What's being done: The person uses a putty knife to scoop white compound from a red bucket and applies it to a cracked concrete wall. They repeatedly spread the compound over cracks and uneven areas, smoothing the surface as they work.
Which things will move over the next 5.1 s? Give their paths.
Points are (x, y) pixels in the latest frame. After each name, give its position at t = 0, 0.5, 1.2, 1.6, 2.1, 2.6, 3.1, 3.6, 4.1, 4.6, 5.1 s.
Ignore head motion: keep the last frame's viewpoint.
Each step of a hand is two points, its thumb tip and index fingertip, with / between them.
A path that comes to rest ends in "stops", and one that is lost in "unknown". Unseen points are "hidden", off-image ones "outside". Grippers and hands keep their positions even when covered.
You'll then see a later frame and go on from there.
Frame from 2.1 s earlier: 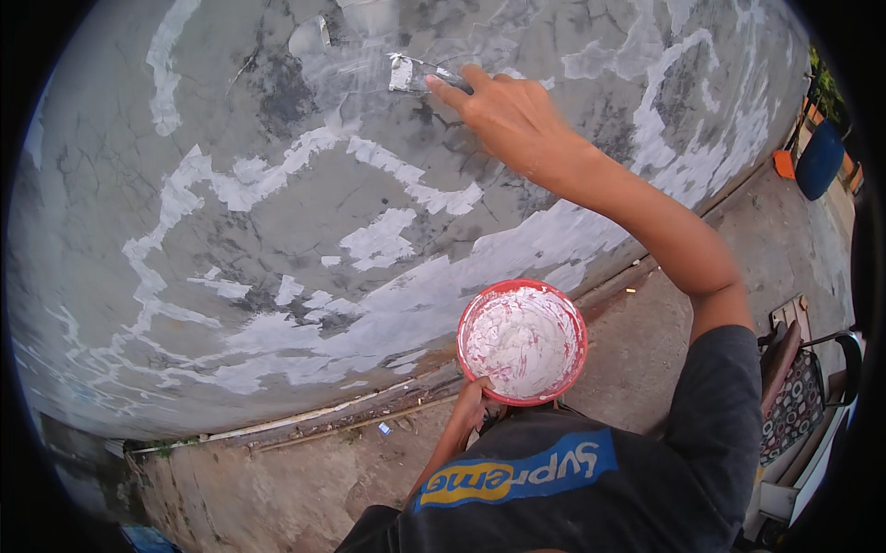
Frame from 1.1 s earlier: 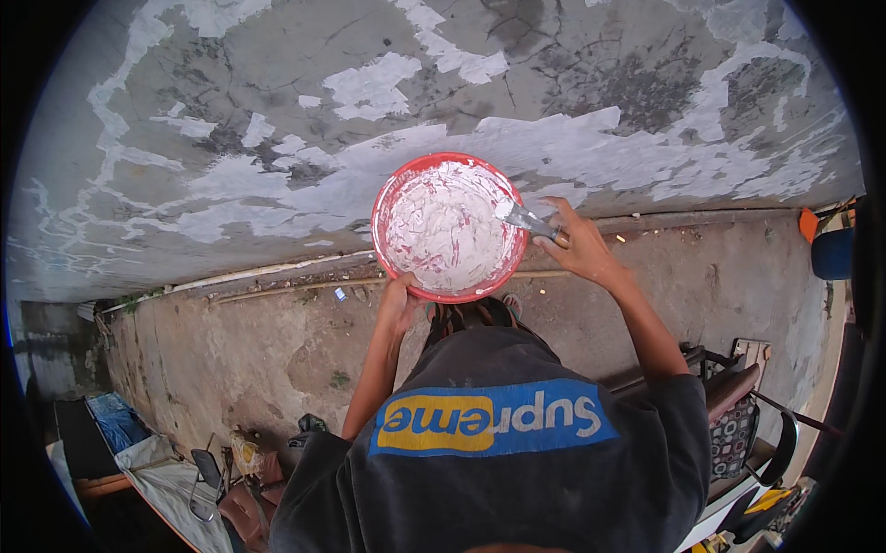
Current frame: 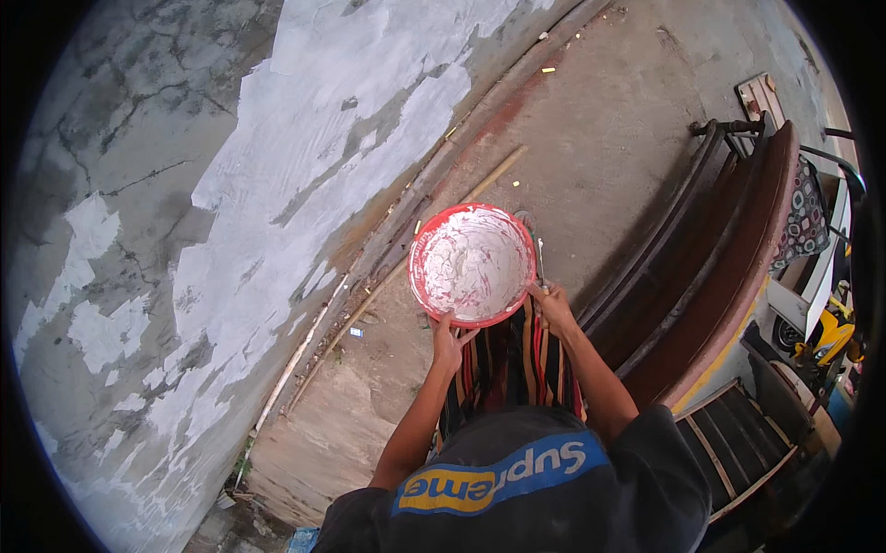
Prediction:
red bucket of white compound: (472, 265) (498, 176) (486, 166) stops
narrow putty knife with yellow handle: (541, 265) (538, 185) (541, 185) (484, 253) (435, 304) (381, 400) (460, 362) (421, 415) (506, 340) (461, 344) (457, 371)
wide rectangular metal scraper: hidden (429, 344) (457, 297) (456, 276) (350, 356) (359, 375) (320, 387) (369, 406) (366, 401) (388, 385) (401, 326)
left hand: (449, 313)/(445, 305) (434, 352)/(419, 343) (453, 312)/(455, 298) (466, 296)/(460, 276) (336, 376)/(308, 359) (334, 393)/(339, 356) (297, 407)/(294, 361) (339, 420)/(340, 373) (330, 410)/(324, 366) (354, 389)/(349, 345) (371, 329)/(378, 300)
right hand: (526, 283)/(529, 291) (524, 192)/(528, 200) (542, 195)/(533, 202) (490, 267)/(488, 279) (466, 312)/(435, 283) (416, 396)/(374, 398) (482, 374)/(457, 360) (425, 421)/(452, 422) (536, 355)/(537, 333) (489, 347)/(478, 333) (479, 370)/(469, 361)

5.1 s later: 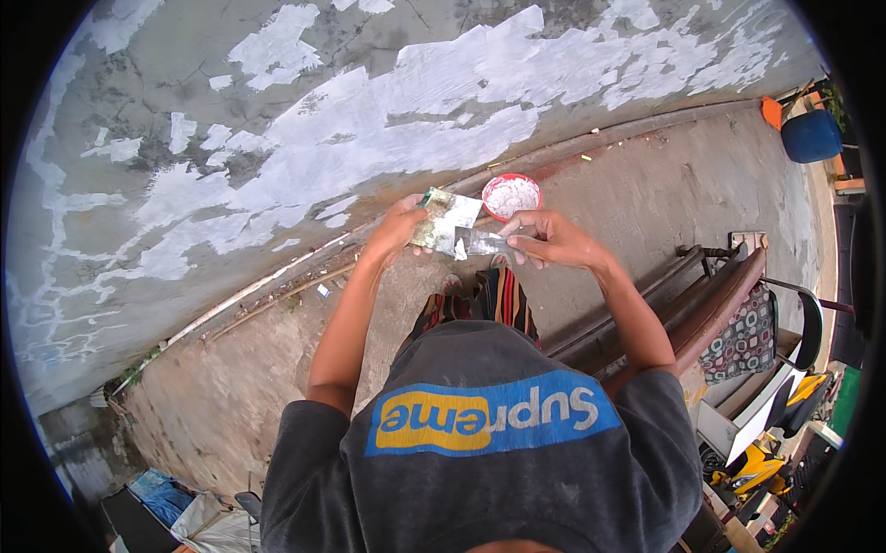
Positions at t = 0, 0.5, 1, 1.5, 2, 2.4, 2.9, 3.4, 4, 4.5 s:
narrow putty knife with yellow handle: (493, 243) (488, 93) (412, 30) (400, 34) (422, 19) (416, 13) (433, 21) (445, 22) (392, 40) (395, 49)
wide rectangular metal scraper: (446, 223) (357, 281) (289, 277) (299, 265) (293, 271) (294, 263) stops
left hand: (427, 210)/(437, 200) (350, 284)/(350, 275) (282, 279)/(274, 269) (290, 274)/(284, 262) (285, 276)/(273, 263) (287, 270)/(276, 254) (288, 268)/(279, 252) (286, 261)/(274, 244) stops
right hand: (511, 244)/(503, 241) (494, 103)/(487, 86) (395, 52)/(412, 33) (397, 69)/(405, 44) (409, 46)/(426, 22) (408, 44)/(420, 20) (428, 46)/(441, 26) (439, 46)/(450, 27) (373, 64)/(389, 43) (396, 74)/(402, 52)

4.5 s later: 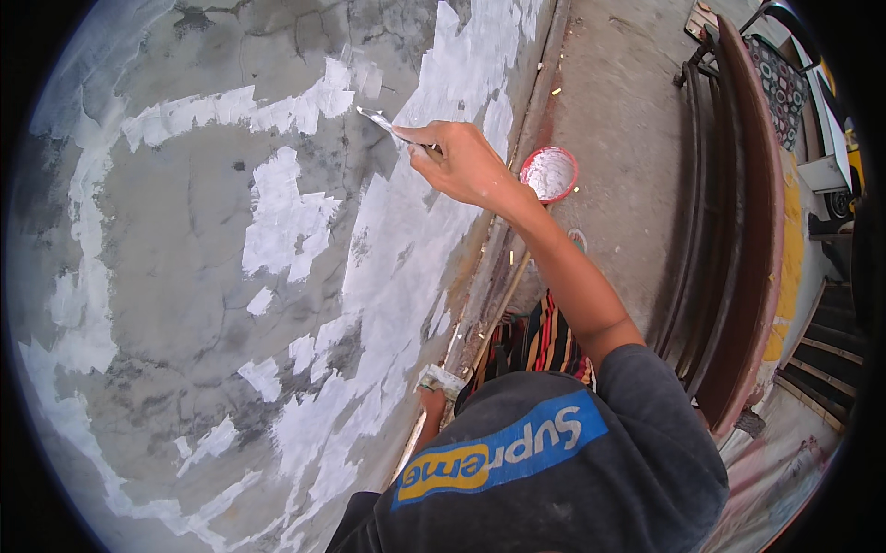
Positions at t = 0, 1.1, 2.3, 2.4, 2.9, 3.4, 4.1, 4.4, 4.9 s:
narrow putty knife with yellow handle: (392, 130) (423, 103) (422, 113) (415, 108) (408, 107) (401, 136) (427, 107) (421, 139) (438, 117)
right hand: (418, 149)/(399, 128) (436, 126)/(426, 105) (437, 138)/(426, 114) (425, 138)/(418, 112) (423, 136)/(414, 114) (407, 168)/(402, 143) (438, 132)/(431, 107) (435, 163)/(427, 136) (443, 144)/(440, 115)

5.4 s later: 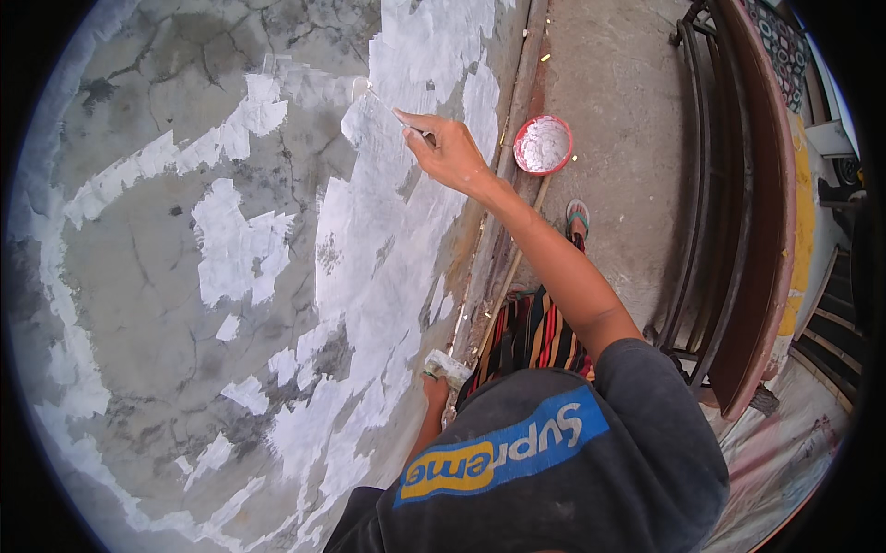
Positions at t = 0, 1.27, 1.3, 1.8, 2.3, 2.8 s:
narrow putty knife with yellow handle: (397, 113) (369, 87) (366, 92) (378, 98) (389, 109) (374, 86)
right hand: (410, 134)/(397, 110) (375, 110)/(374, 89) (368, 119)/(367, 97) (388, 120)/(380, 99) (404, 124)/(393, 103) (369, 125)/(376, 102)

